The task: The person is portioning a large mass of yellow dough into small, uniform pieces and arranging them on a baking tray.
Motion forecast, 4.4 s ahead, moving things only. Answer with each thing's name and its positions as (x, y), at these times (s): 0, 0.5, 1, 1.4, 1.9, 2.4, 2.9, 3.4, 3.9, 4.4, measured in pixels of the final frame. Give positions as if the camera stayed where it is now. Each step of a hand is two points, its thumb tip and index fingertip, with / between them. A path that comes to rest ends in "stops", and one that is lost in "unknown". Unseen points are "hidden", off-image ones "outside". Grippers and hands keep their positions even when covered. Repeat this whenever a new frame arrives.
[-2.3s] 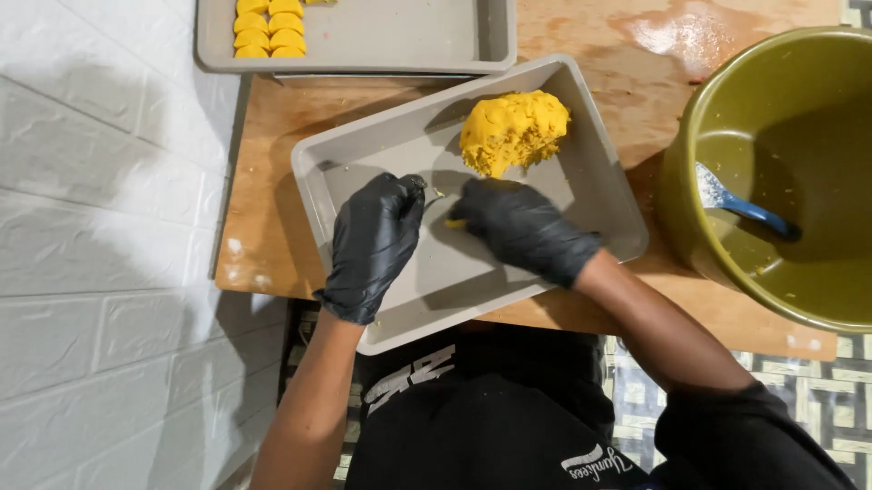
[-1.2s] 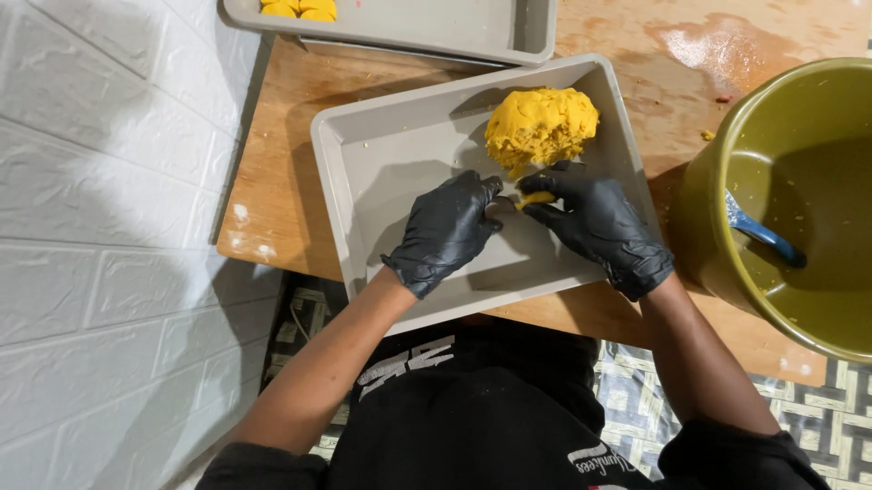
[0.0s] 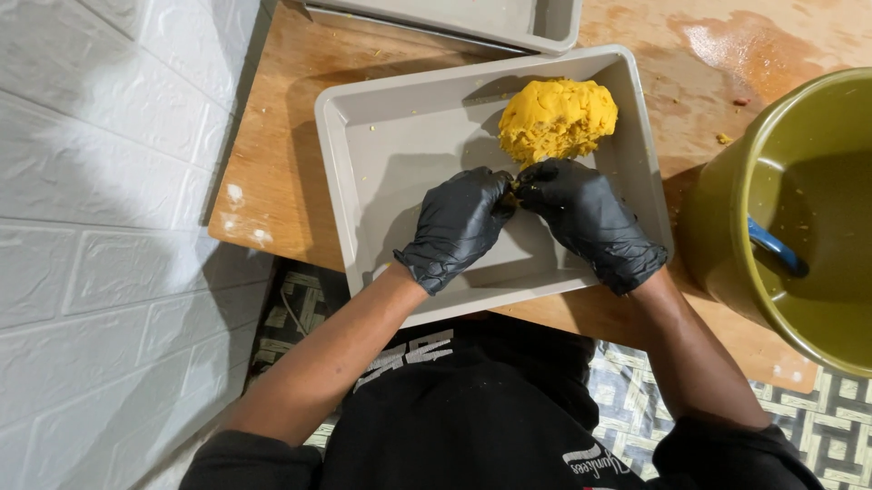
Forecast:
small metal crescent cutter: (511, 192) (525, 195) (533, 199) (539, 203) (532, 200) (529, 201) (525, 201) (528, 204) (531, 203) (524, 198)
small yellow dough piece: (514, 195) (526, 201) (535, 202) (542, 203) (533, 200) (531, 201) (530, 201) (529, 204) (533, 204) (531, 197)
left hand: (509, 208)/(504, 195) (519, 211)/(524, 203) (531, 208)/(534, 192) (532, 205)/(530, 186) (535, 206)/(527, 187) (532, 208)/(531, 178) (520, 209)/(526, 187) (533, 215)/(527, 194) (527, 218)/(522, 201) (524, 211)/(522, 185)
right hand: (512, 198)/(508, 198) (527, 203)/(530, 184) (531, 199)/(536, 174) (562, 187)/(566, 169) (575, 176)/(582, 168) (577, 179)/(567, 166) (545, 211)/(544, 191) (550, 231)/(548, 218) (558, 222)/(552, 209) (532, 226)/(520, 210)

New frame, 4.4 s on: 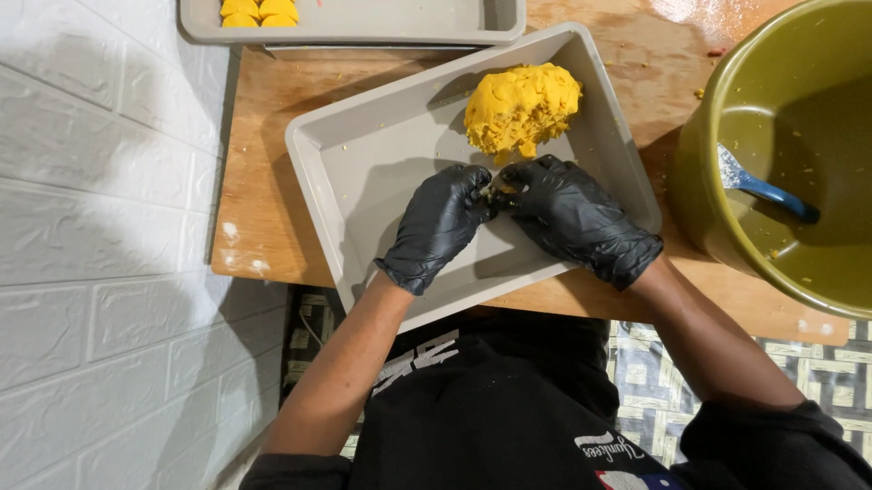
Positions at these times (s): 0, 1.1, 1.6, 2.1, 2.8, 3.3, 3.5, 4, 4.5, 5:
small yellow dough piece: (500, 188) (504, 195) (496, 201) (492, 203) (502, 200) (505, 198) (503, 201) stops
left hand: (497, 203)/(491, 178) (507, 213)/(502, 183) (503, 208)/(495, 192) (503, 215)/(491, 176) (495, 232)/(489, 207) (497, 227)/(487, 206) (497, 227)/(485, 198) (480, 223)/(475, 199) (495, 222)/(479, 201) (501, 210)/(480, 197)
right hand: (505, 217)/(490, 202) (524, 190)/(524, 165) (515, 199)/(522, 188) (499, 201)/(499, 186) (511, 209)/(501, 184) (513, 211)/(496, 172) (496, 222)/(481, 182) (488, 198)/(484, 181) stops

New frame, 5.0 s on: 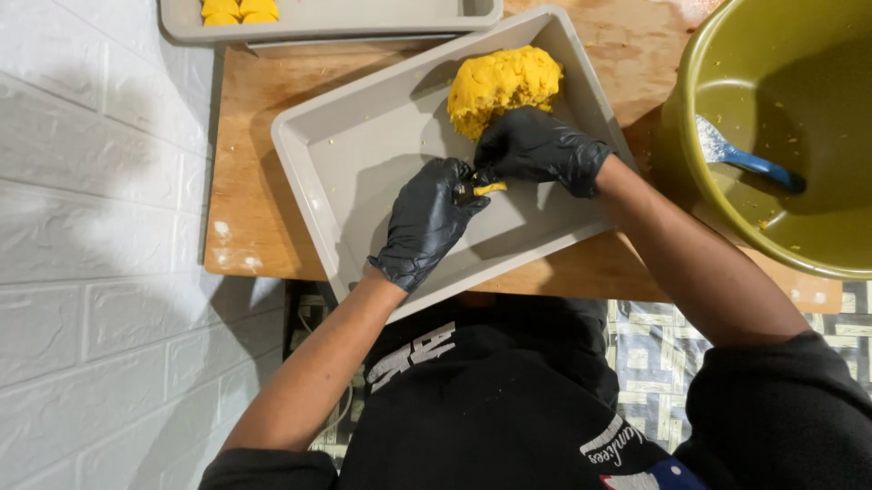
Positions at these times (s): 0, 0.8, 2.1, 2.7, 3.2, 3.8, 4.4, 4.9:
left hand: (488, 192)/(467, 181) (486, 196)/(472, 174) (483, 197)/(475, 180) (483, 202)/(475, 178) (477, 196)/(472, 168) (480, 199)/(475, 191) (458, 170)/(463, 140) (474, 202)/(457, 155)
right hand: (478, 178)/(476, 162) (510, 199)/(495, 166) (507, 204)/(487, 184) (496, 207)/(474, 190) (495, 205)/(484, 159) (490, 175)/(482, 162) (523, 140)/(530, 137) (494, 195)/(470, 161)

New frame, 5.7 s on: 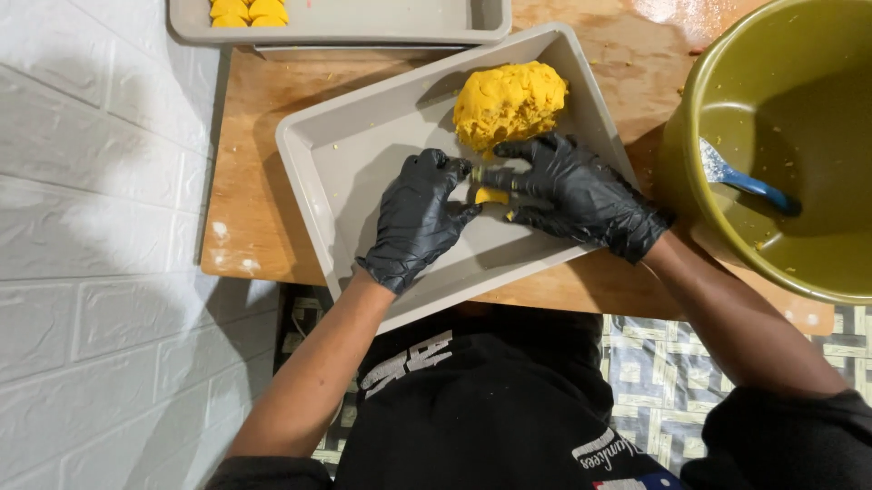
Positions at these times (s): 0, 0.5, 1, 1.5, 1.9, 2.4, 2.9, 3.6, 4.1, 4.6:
left hand: (473, 205)/(467, 165) (473, 212)/(475, 182) (482, 205)/(486, 181) (484, 201)/(477, 164) (480, 205)/(474, 161) (482, 201)/(474, 159) (488, 205)/(493, 171) (473, 209)/(466, 202) (476, 211)/(473, 192) (478, 204)/(476, 194)
right hand: (501, 215)/(475, 174) (498, 208)/(489, 183) (515, 189)/(518, 162) (473, 178)/(491, 138) (503, 223)/(487, 194) (517, 214)/(489, 176) (503, 223)/(518, 187) (532, 191)/(528, 173) (511, 198)/(499, 182) (505, 211)/(502, 188)

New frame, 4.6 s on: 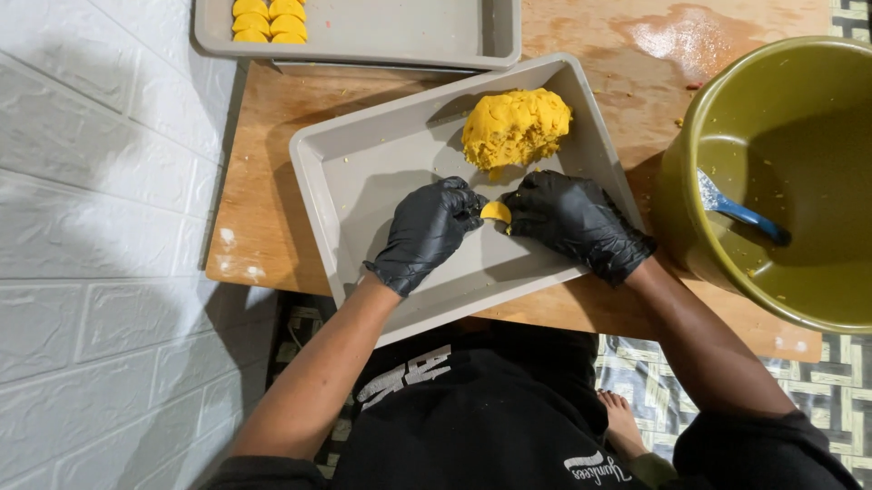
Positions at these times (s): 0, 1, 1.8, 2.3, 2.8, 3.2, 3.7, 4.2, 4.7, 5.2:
small metal crescent cutter: (495, 211) (496, 211) (498, 210) (498, 208) (497, 201) (475, 177) (471, 170) (459, 158) (221, 138) (240, 130)
small yellow dough piece: (496, 211) (497, 211) (498, 210) (498, 209) (497, 211) (493, 210) (492, 213) (492, 227) (375, 66) outside
left hand: (482, 222)/(481, 213) (486, 221)/(481, 216) (486, 220)/(485, 213) (484, 215)/(485, 209) (483, 215)/(484, 200) (471, 171)/(468, 162) (461, 164)/(456, 158) (448, 158)/(444, 147) (208, 142)/(205, 134) (225, 143)/(222, 125)
right hand: (509, 230)/(506, 208) (506, 223)/(512, 198) (506, 225)/(517, 207) (509, 223)/(513, 203) (510, 220)/(516, 198) (497, 219)/(504, 183) (488, 225)/(485, 199) (486, 240)/(482, 216) (380, 83)/(373, 51) outside

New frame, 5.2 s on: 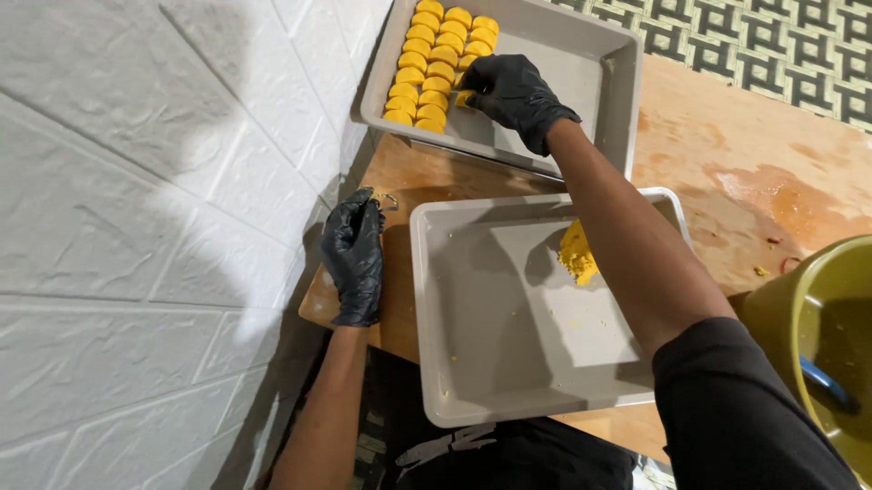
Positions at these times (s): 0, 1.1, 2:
small metal crescent cutter: (384, 201) (391, 202) (469, 273)
small yellow dough piece: (466, 98) (470, 94) (544, 113)
left hand: (368, 210)/(371, 194) (378, 210)/(371, 198) (453, 269)/(462, 246)
right hand: (465, 99)/(464, 85) (485, 92)/(466, 79) (636, 324)/(638, 337)

